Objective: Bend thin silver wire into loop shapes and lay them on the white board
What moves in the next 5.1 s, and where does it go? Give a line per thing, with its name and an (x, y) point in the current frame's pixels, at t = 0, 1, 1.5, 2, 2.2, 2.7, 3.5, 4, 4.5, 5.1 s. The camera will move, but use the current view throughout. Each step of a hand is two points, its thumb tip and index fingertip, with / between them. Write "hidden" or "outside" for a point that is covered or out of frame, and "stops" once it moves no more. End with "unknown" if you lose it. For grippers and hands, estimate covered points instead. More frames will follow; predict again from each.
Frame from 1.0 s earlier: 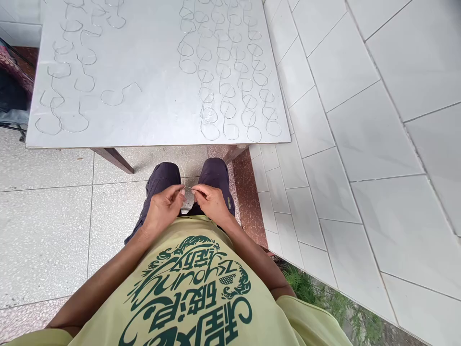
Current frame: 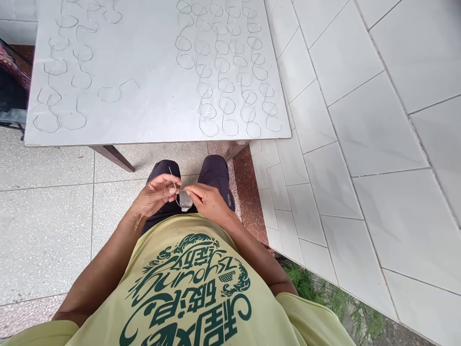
thin silver wire loop: (179, 190) (179, 190) (181, 183) (181, 178) (182, 178) (178, 178) (181, 167) (168, 119) (178, 77) (184, 80)
left hand: (177, 191)/(178, 182) (167, 177)/(164, 176) (156, 169)/(167, 168) (183, 183)/(184, 187) (181, 183)/(181, 179) (178, 181)/(178, 183) (181, 166)/(179, 165) (172, 130)/(171, 131) (180, 87)/(173, 80) (142, 83)/(139, 79)
right hand: (188, 193)/(179, 193) (187, 190)/(180, 193) (192, 186)/(186, 183) (189, 184)/(186, 189) (188, 185)/(185, 189) (183, 194)/(179, 189) (192, 170)/(188, 172) (196, 173)/(191, 178) (191, 196)/(191, 206) (192, 196)/(191, 205)

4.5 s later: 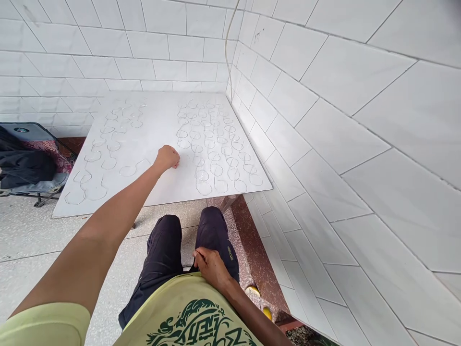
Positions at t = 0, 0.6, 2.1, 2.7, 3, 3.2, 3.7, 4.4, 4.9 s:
thin silver wire loop: (134, 167) hidden (164, 200) (165, 204) (176, 219) (180, 232) (180, 235) (182, 256) (180, 257)
left hand: (184, 162)/(179, 158) (157, 163)/(155, 160) (162, 210)/(166, 199) (167, 219)/(169, 219) (176, 232)/(178, 232) (178, 230)/(178, 227) (176, 233)/(178, 222) (175, 267)/(186, 264) (168, 272)/(178, 268)
right hand: (195, 253)/(195, 265) (196, 253)/(195, 264) (193, 244)/(191, 251) (188, 228)/(183, 232) (186, 227)/(184, 235) (186, 232)/(186, 244) (186, 238)/(194, 253) (190, 249)/(194, 255) (187, 251)/(195, 255)

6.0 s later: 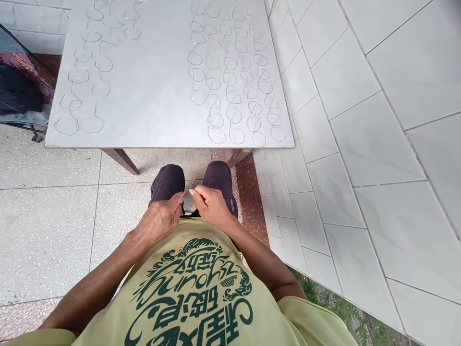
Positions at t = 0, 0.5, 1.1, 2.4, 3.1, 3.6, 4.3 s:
thin silver wire loop: (188, 190) (186, 190) (192, 199) (184, 194) (185, 191) (182, 190) (175, 141)
left hand: (178, 205)/(187, 198) (182, 199)/(185, 193) (189, 202)/(192, 211) (184, 203)/(186, 206) (185, 201)/(187, 196) (183, 202)/(183, 188) (174, 139)/(174, 148)
right hand: (191, 192)/(202, 203) (189, 193)/(201, 203) (194, 187)/(190, 189) (193, 200)/(195, 206) (195, 195)/(186, 192) (195, 196)/(185, 192) (204, 186)/(198, 185)

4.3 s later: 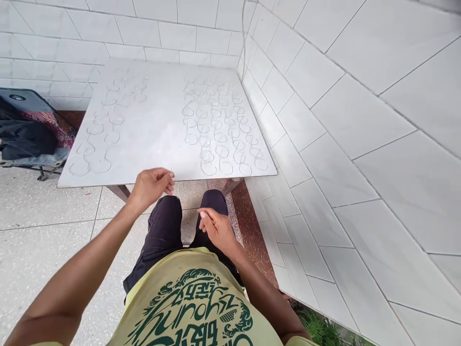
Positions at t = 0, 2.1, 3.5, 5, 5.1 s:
thin silver wire loop: (175, 177) (193, 152) stops
thin silver wire loop: (112, 136) (143, 183) (155, 177) (185, 211) (185, 211)
left hand: (174, 175)/(174, 183) (149, 177)/(152, 178) (150, 191)/(161, 183) (179, 208)/(184, 215) (178, 208)/(181, 216)
right hand: (201, 216)/(195, 215) (212, 279)/(177, 274) (194, 226)/(177, 227) (194, 197)/(191, 202) (195, 198)/(191, 205)

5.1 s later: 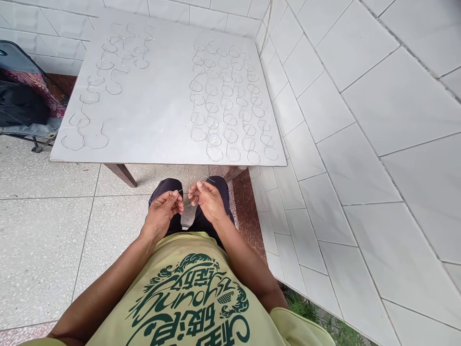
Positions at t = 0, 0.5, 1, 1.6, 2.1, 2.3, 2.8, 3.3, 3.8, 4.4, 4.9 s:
thin silver wire loop: (187, 196) (188, 197) (190, 193) (192, 195) (199, 191) (201, 192) (195, 193) (195, 193) (194, 197) (185, 213) (188, 198)
left hand: (180, 192)/(182, 201) (178, 193)/(179, 200) (188, 198)/(186, 188) (190, 187)/(190, 194) (191, 193)/(192, 195) (194, 200)/(196, 205) (188, 197)/(192, 200) (191, 203)/(194, 200) (192, 197)/(194, 196) (185, 206)/(185, 206) (185, 208)/(189, 204)
right hand: (198, 184)/(193, 190) (198, 190)/(195, 197) (198, 194)/(199, 204) (194, 200)/(195, 211) (208, 191)/(206, 200) (209, 187)/(207, 197) (201, 195)/(201, 201) (201, 201)/(196, 196) (195, 205)/(189, 206) (193, 209)/(191, 215) (194, 201)/(193, 207)

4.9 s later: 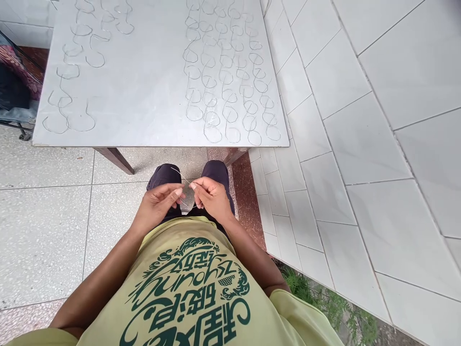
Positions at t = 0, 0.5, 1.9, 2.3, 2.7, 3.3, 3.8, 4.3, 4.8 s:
thin silver wire loop: (184, 182) (185, 182) (178, 191) (179, 191) (178, 189) (186, 185) (180, 188) stops
left hand: (182, 192)/(185, 188) (183, 191)/(190, 189) (182, 186)/(183, 183) (181, 187)/(180, 182) (177, 182)/(178, 178) (183, 190)/(186, 185) (183, 186)/(185, 185) (178, 182)/(180, 182) (171, 174)/(181, 174)
right hand: (190, 185)/(190, 191) (191, 188)/(186, 185) (189, 196)/(185, 198) (190, 195)/(185, 198) (190, 193)/(186, 196) (193, 190)/(189, 189) (189, 193)/(185, 195) (186, 193)/(186, 194) (184, 203)/(182, 206)

